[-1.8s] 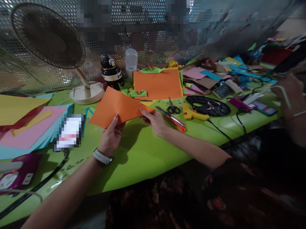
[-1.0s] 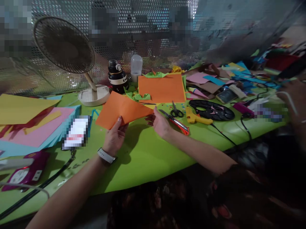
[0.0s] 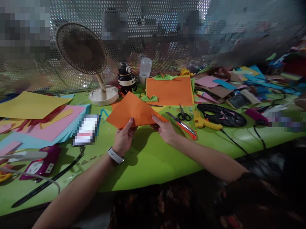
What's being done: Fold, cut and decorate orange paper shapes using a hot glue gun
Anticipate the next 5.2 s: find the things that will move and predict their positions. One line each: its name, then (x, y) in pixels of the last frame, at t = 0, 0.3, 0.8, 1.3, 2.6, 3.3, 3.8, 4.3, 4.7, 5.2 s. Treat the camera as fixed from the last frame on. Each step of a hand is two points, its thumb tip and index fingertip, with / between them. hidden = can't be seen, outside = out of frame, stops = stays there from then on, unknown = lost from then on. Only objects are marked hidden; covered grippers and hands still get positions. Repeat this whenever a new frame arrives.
orange paper piece: (133, 112) (134, 112) (134, 111) (139, 110) (136, 108) (140, 107) (134, 111) (141, 104) (133, 111) (130, 112)
left hand: (133, 119)/(130, 117) (134, 119)/(130, 117) (136, 120)/(131, 116) (136, 120)/(132, 119) (137, 121)/(130, 114) (144, 130)/(146, 119) (150, 120)/(153, 121) (119, 117)/(130, 114) (138, 121)/(137, 119) (138, 122)/(136, 119)
right hand: (152, 116)/(152, 117) (152, 116)/(152, 117) (153, 115)/(153, 116) (158, 110)/(159, 111) (172, 100)/(167, 105) (158, 111)/(159, 116) (154, 117)/(154, 123) (161, 109)/(161, 117) (154, 115)/(154, 120) (152, 115)/(151, 115)

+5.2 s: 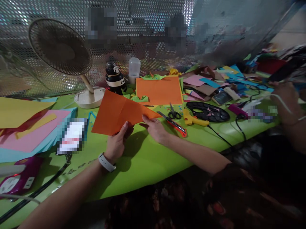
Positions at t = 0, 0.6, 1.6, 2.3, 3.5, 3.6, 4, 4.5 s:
orange paper piece: (120, 114) (127, 116) (138, 123) (138, 123) (137, 123) (138, 123) (138, 121) (131, 113)
left hand: (128, 124)/(126, 121) (127, 124)/(126, 124) (128, 126)/(127, 124) (127, 126)/(125, 124) (123, 122)/(118, 120) (121, 122)/(115, 119) (110, 114)/(113, 117) (118, 122)/(115, 118)
right hand: (143, 116)/(142, 116) (153, 103)/(148, 108) (143, 120)/(145, 118) (143, 120)/(144, 117) (142, 120)/(144, 116) (143, 120)/(144, 116) (145, 118)/(146, 114) (151, 109)/(151, 106)

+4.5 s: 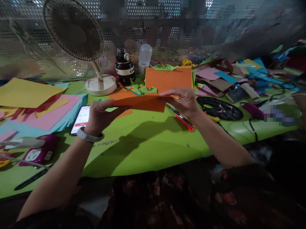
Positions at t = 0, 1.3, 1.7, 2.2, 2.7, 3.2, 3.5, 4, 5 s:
orange paper piece: (140, 102) (146, 123) (146, 124) (150, 121) (151, 121) (150, 119) (150, 121) (145, 125) (147, 124)
left hand: (127, 110)/(124, 105) (135, 126)/(126, 131) (135, 126)/(131, 125) (150, 147)/(154, 126) (150, 147)/(155, 128) (150, 148)/(155, 128) (146, 150)/(151, 127) (136, 123)/(131, 124) (137, 137)/(124, 141)
right hand: (160, 99)/(161, 96) (154, 123)/(163, 125) (154, 124)/(160, 124) (155, 122)/(159, 123) (156, 122)/(159, 122) (154, 144)/(151, 126) (155, 146)/(150, 125) (155, 146)/(150, 126) (155, 134)/(153, 124)

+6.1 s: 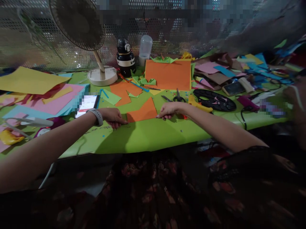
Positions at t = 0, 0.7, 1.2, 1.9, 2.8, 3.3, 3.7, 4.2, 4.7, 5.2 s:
red utility knife: (171, 102) (171, 102) (171, 102) (177, 106) (166, 113) (166, 115) (165, 116) (160, 117) (155, 118) (153, 119)
left hand: (130, 124)/(118, 126) (143, 121)/(131, 126) unknown
right hand: (156, 120)/(164, 118) (156, 119)/(164, 119) (153, 113)/(160, 115) (180, 111)/(180, 108) (174, 115)/(168, 111) (174, 116)/(169, 112) (173, 117)/(168, 114) (169, 119)/(163, 114) (164, 120)/(158, 115) (165, 121)/(159, 117)

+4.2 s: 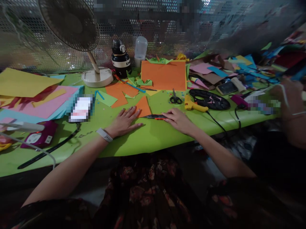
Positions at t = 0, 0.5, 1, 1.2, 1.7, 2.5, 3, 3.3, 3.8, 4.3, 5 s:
red utility knife: (157, 117) (153, 118) (152, 119) (152, 119) (147, 120) (136, 126) (162, 107) (159, 115) (141, 122) (135, 131) (146, 90)
left hand: (142, 125)/(141, 110) (141, 125)/(138, 108) (133, 108)/(135, 102) (134, 110)/(134, 101) (134, 111)/(136, 103) (134, 111)/(136, 103) (134, 111)/(136, 102) (134, 111)/(136, 102) (134, 111)/(136, 103) (134, 111)/(136, 103) (132, 113)/(128, 111)
right hand: (166, 119)/(161, 115) (162, 120)/(156, 116) (162, 122)/(156, 117) (162, 121)/(155, 117) (157, 122)/(152, 118) (149, 127)/(143, 122) (170, 110)/(167, 105) (167, 118)/(163, 113) (152, 123)/(146, 118) (149, 129)/(142, 125) (145, 93)/(145, 90)

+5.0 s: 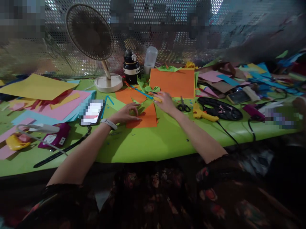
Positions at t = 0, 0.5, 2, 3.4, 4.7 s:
orange paper piece: (146, 118) (146, 117) (142, 109) (147, 116) (144, 117)
left hand: (140, 119)/(137, 116) (145, 111)/(140, 112) (132, 111)/(134, 111) (145, 122)/(143, 123) (128, 122)/(126, 123)
right hand: (154, 100)/(153, 97) (151, 107)/(149, 109) (154, 112)/(150, 113) (151, 122)/(154, 122) (151, 121)/(154, 121)

